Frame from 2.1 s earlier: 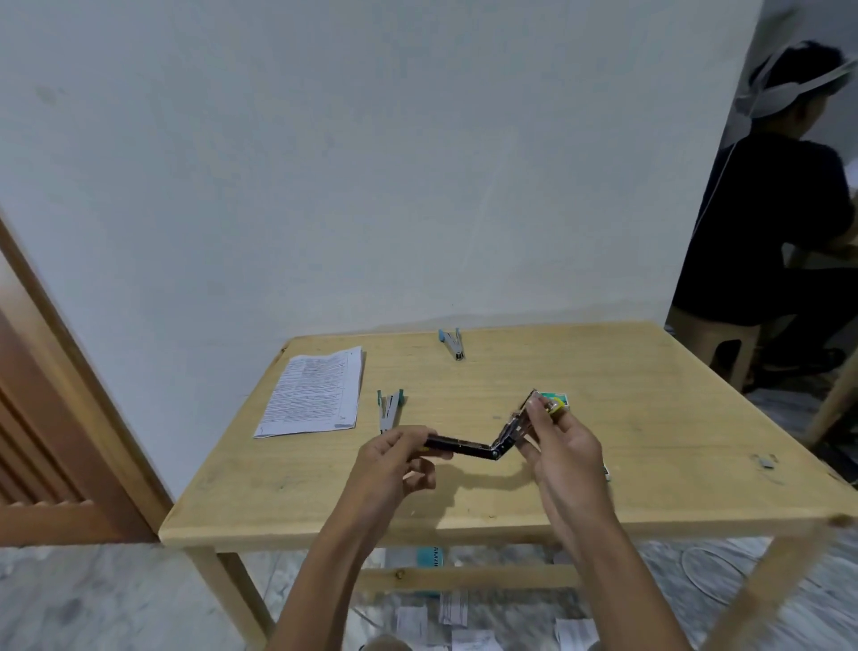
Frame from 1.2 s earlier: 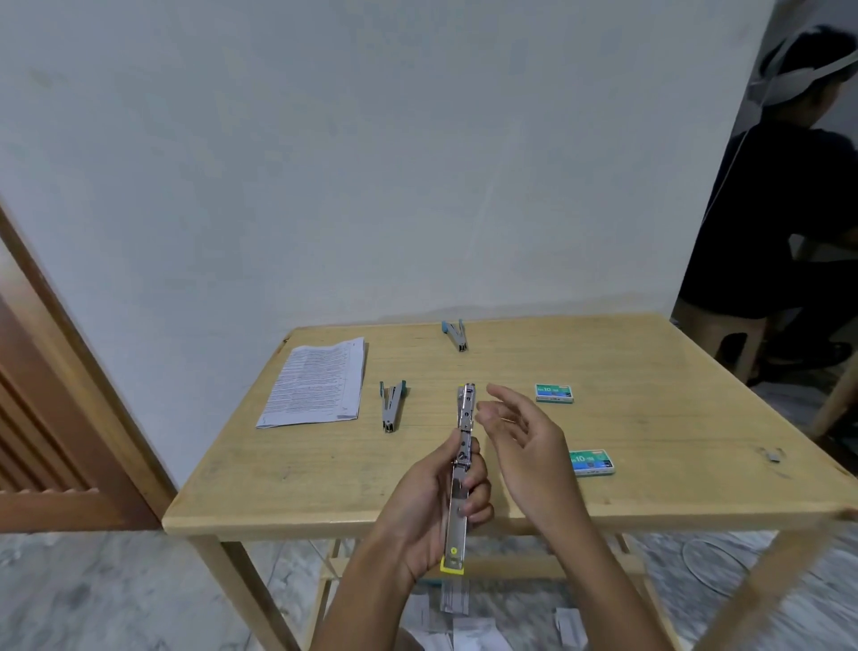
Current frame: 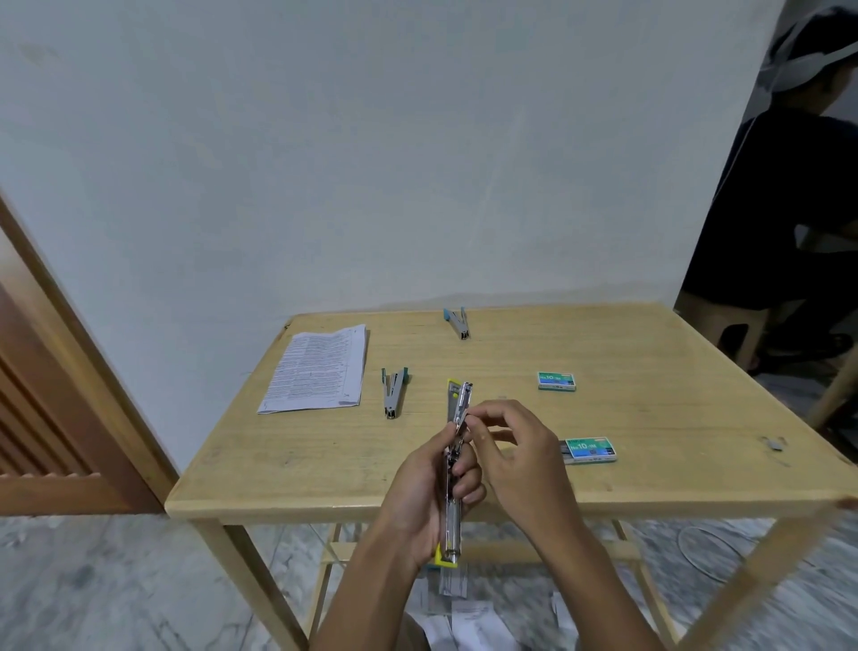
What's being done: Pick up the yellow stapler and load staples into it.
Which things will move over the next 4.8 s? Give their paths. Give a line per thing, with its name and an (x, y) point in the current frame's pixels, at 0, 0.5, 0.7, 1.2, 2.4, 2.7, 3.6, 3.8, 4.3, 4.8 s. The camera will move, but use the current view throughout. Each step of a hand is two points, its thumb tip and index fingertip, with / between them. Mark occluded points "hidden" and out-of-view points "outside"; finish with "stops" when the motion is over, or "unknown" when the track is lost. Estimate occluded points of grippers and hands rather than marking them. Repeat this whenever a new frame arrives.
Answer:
yellow-tipped metal stapler: (453, 467) (452, 473) (452, 474) (435, 463) (433, 460) (432, 462) (456, 408) (468, 401) (427, 423) (451, 432)
left hand: (463, 423)/(469, 453) (460, 427)/(469, 458) (463, 431)/(473, 451) (436, 420)/(452, 434) (437, 413)/(465, 417) (434, 417)/(459, 420) (455, 405)/(447, 423) (464, 403)/(458, 420) (433, 391)/(443, 410) (457, 401)/(467, 410)
right hand: (470, 421)/(467, 415) (472, 424)/(471, 423) (470, 425)/(471, 425) (443, 470)/(447, 471) (436, 405)/(434, 375) (447, 406)/(434, 385) (462, 420)/(435, 407) (477, 421)/(461, 406) (474, 424)/(471, 399) (509, 396)/(481, 381)

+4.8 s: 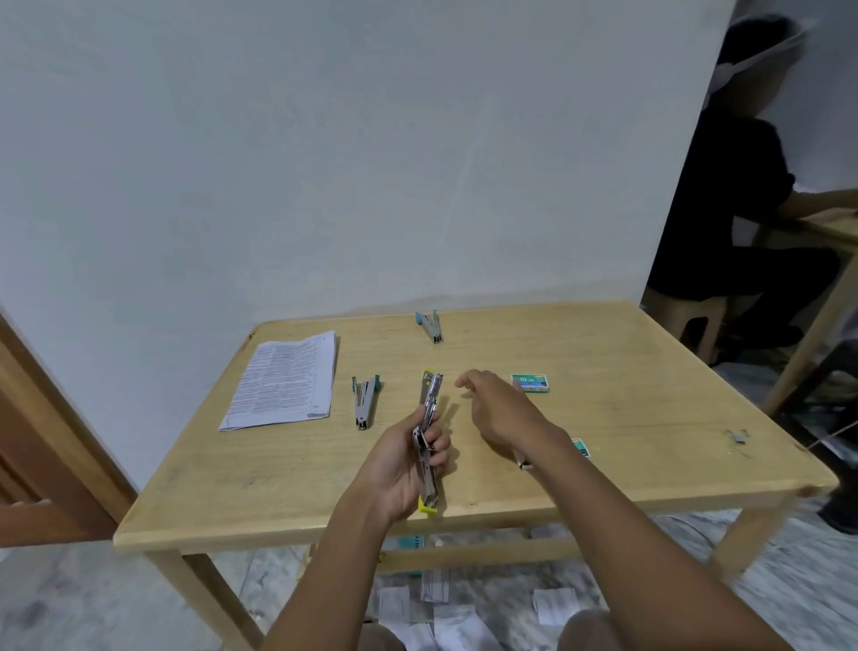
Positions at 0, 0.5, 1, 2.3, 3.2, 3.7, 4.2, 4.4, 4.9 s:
short strip of staples: hidden hidden hidden (520, 434) (435, 403) (430, 403) stops
right hand: (483, 399)/(455, 385) (535, 412)/(531, 414) (527, 455)/(525, 453) (526, 434)/(520, 435) (437, 400)/(432, 400) (434, 400)/(429, 405) (435, 399)/(428, 404) (434, 400)/(428, 406) (431, 399)/(430, 393)

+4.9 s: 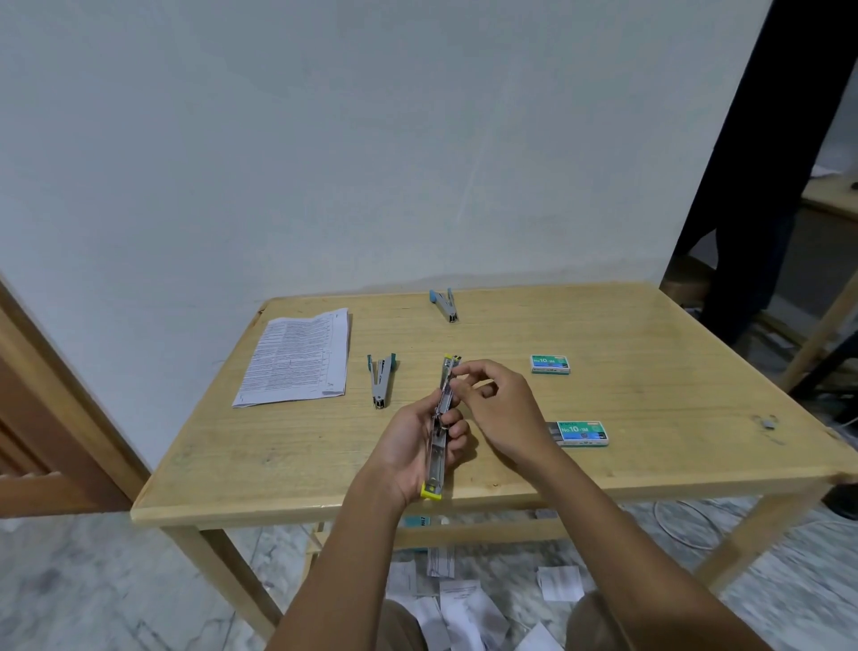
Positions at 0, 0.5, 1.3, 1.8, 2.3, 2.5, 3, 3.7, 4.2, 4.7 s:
yellow-tipped metal stapler: (440, 427) (441, 426) (442, 426) (442, 424) (441, 427) (442, 427) (442, 428) (463, 391) stops
left hand: (450, 389)/(468, 398) (445, 391)/(453, 416) (445, 392)/(468, 403) (443, 390)/(467, 406) (440, 391)/(471, 398) (443, 392)/(475, 399) (441, 392)/(460, 407) (457, 392)/(471, 407) (451, 386)/(478, 406) (445, 382)/(480, 404)
right hand: (452, 378)/(451, 372) (458, 399)/(448, 399) (450, 424)/(450, 413) (455, 395)/(451, 390) (442, 388)/(438, 377) (442, 388)/(435, 376) (460, 393)/(452, 383) (477, 370)/(473, 364) (467, 347)/(452, 372) (460, 343)/(454, 367)

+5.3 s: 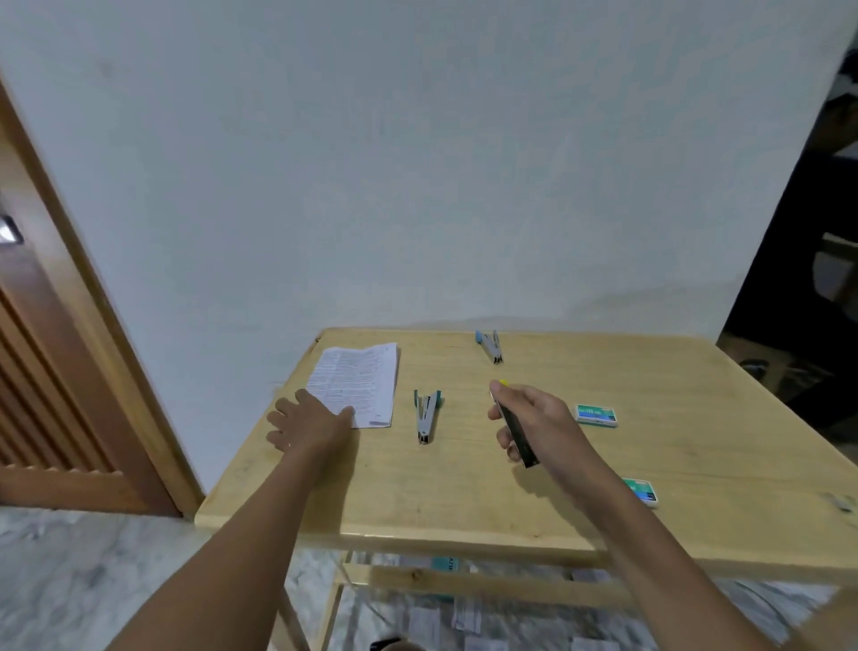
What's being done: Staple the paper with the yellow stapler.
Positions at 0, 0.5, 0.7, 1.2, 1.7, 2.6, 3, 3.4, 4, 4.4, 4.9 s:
yellow-tipped metal stapler: (515, 427) (516, 420) (524, 409) (496, 409) (474, 442) (497, 463) (495, 465) (501, 475) (500, 481) (520, 476) (517, 426)
printed paper sheets: (354, 384) (351, 385) (345, 367) (400, 348) (388, 378) (421, 382) (438, 385) (438, 389) (439, 395) (414, 401) (370, 396)
left hand: (349, 406)/(304, 403) (311, 405)/(310, 403) (305, 365)/(314, 371) (342, 359)/(352, 353) (350, 359)/(393, 354) (447, 430)/(449, 421) (456, 436)/(461, 447) (455, 441)/(457, 448) (455, 436)/(460, 440) (423, 435)/(423, 437) (352, 414)/(338, 391)
right hand: (491, 381)/(486, 407) (484, 395)/(490, 419) (483, 383)/(497, 415) (455, 375)/(461, 384) (434, 419)/(435, 437) (454, 454)/(455, 444) (458, 452)/(461, 443) (486, 424)/(464, 438) (482, 433)/(463, 426) (505, 428)/(501, 465) (500, 416)/(503, 426)

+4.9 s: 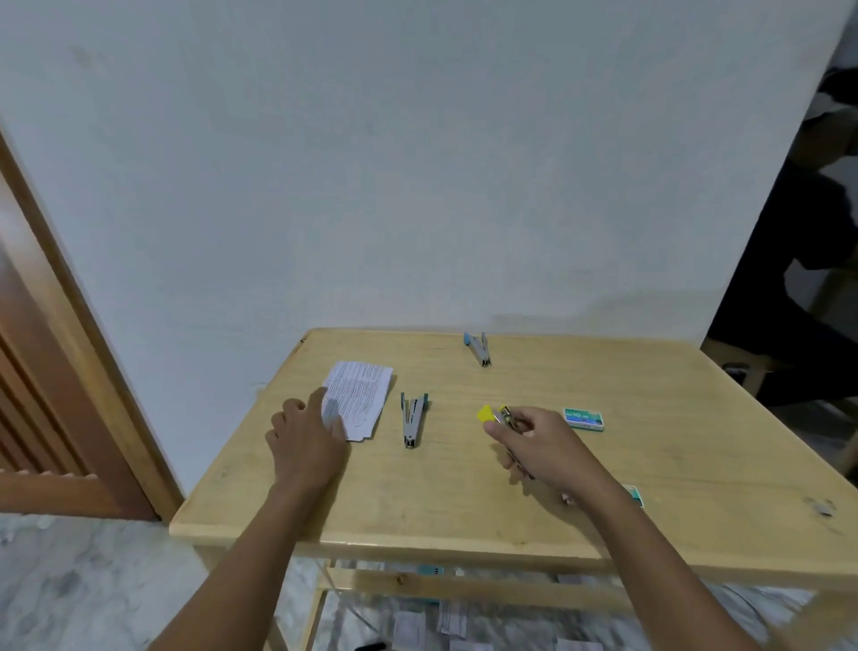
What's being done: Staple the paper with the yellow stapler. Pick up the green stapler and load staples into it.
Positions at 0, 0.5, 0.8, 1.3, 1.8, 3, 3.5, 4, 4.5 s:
yellow-tipped metal stapler: (504, 430) (440, 358) (439, 355) (438, 350) stops
green-tipped metal stapler: (413, 420) (413, 420) (413, 420) (413, 420) (413, 420) (449, 457) (471, 473) (468, 462) (421, 483)
printed paper sheets: (355, 399) (335, 393) stops
left hand: (336, 418)/(322, 394) (354, 413)/(335, 412) (350, 412)/(337, 406) (347, 414)/(341, 414) (348, 412)/(342, 422) (431, 422)/(450, 447) (462, 444)/(464, 469) (419, 422)/(432, 421) (395, 415)/(425, 434)
right hand: (486, 420)/(490, 430) (434, 353)/(451, 359) (439, 358)/(450, 349) (444, 361)/(444, 366) (431, 366)/(441, 363) (451, 430)/(448, 422) (467, 433)/(452, 438) (519, 431)/(512, 428) (459, 511)/(454, 494)

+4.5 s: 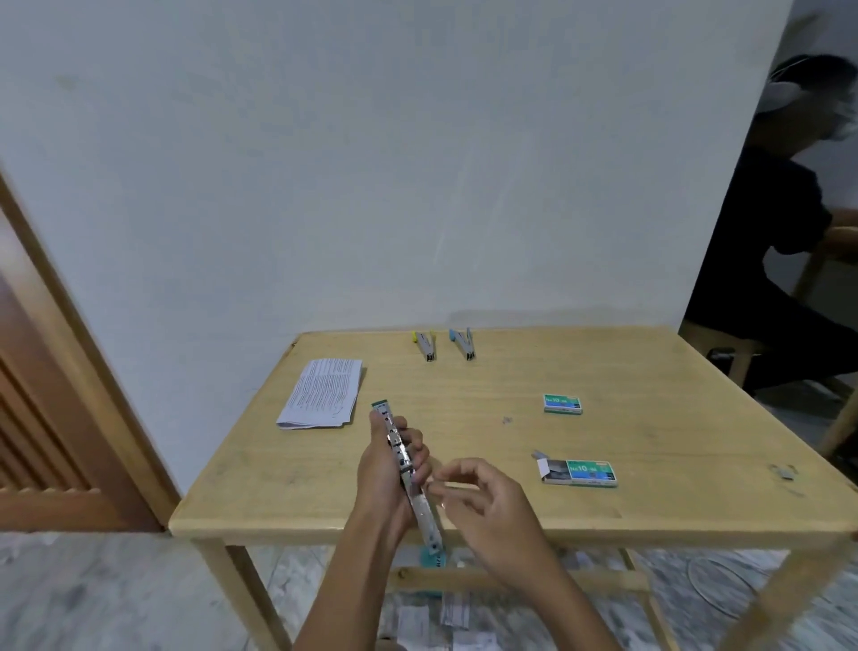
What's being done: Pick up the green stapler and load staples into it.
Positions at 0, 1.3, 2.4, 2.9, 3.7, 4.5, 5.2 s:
green-tipped metal stapler: (406, 472) (425, 492) (431, 494) (431, 491) (464, 413) (418, 471) (421, 472)
left hand: (379, 409)/(408, 425) (422, 424)/(445, 442) (431, 439)/(462, 433) (437, 438)/(462, 435) (467, 409)/(473, 434) (429, 419)/(451, 415) (430, 418)/(450, 415)
right hand: (440, 494)/(435, 478) (430, 483)/(434, 486) (435, 454)/(424, 433) (443, 442)/(430, 458) (474, 447)/(467, 427) (520, 407)/(505, 401) (521, 395)/(501, 395)

